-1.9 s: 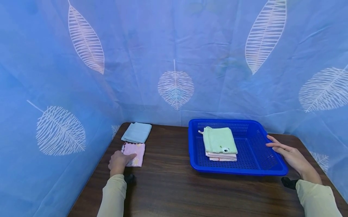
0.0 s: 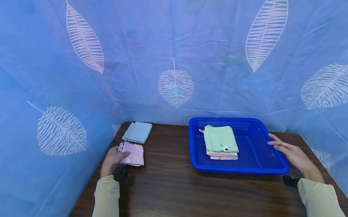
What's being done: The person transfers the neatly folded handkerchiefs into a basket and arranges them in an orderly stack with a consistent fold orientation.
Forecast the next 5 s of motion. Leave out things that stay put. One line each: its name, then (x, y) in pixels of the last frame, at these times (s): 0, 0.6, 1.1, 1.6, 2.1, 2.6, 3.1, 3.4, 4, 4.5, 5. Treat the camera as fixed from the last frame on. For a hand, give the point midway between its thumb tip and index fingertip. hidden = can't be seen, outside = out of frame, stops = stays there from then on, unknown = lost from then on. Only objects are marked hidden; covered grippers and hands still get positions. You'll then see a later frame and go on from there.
pink patterned handkerchief: (132, 154) (135, 145) (140, 140) (145, 135) (150, 129) (159, 126) (166, 122) (173, 123) (181, 121) (192, 120) (201, 119)
left hand: (130, 152) (132, 142) (139, 135) (144, 131) (148, 125) (155, 120) (165, 117) (171, 117) (179, 116) (190, 115) (198, 114)

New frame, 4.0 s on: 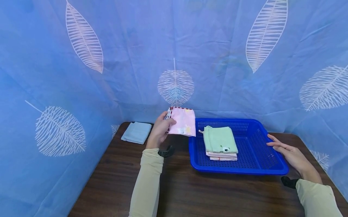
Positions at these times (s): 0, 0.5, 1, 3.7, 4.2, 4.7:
pink patterned handkerchief: (181, 122) (192, 120) (201, 119) (222, 133) (222, 137) (221, 137)
left hand: (179, 117) (190, 116) (197, 114) (216, 128) (216, 130) (212, 132)

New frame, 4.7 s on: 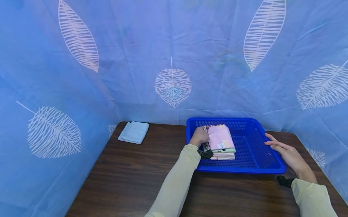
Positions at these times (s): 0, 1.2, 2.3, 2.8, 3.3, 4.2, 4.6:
left hand: (210, 132) (208, 129) (214, 113) unknown

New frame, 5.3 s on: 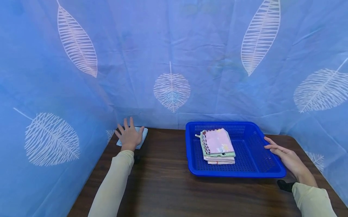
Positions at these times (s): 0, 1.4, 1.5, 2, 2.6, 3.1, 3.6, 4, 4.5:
left hand: (141, 121) (131, 136) (131, 137) (130, 139) (130, 142) (132, 143) (132, 143) (133, 143) (131, 138)

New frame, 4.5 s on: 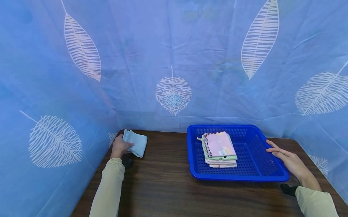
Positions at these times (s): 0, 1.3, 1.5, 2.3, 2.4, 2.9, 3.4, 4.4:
light blue handkerchief: (135, 143) (137, 130) (140, 129) (154, 125) (156, 125) (169, 124) (178, 121) (197, 121)
left hand: (133, 141) (135, 127) (137, 126) (152, 122) (154, 122) (165, 121) (175, 119) (195, 120)

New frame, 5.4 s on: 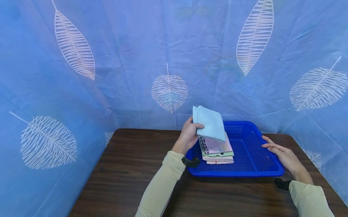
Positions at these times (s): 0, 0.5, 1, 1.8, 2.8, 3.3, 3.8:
light blue handkerchief: (209, 123) (213, 126) (217, 128) (221, 132) (219, 137) stops
left hand: (207, 120) (211, 123) (211, 123) (220, 129) (212, 135) (207, 131) unknown

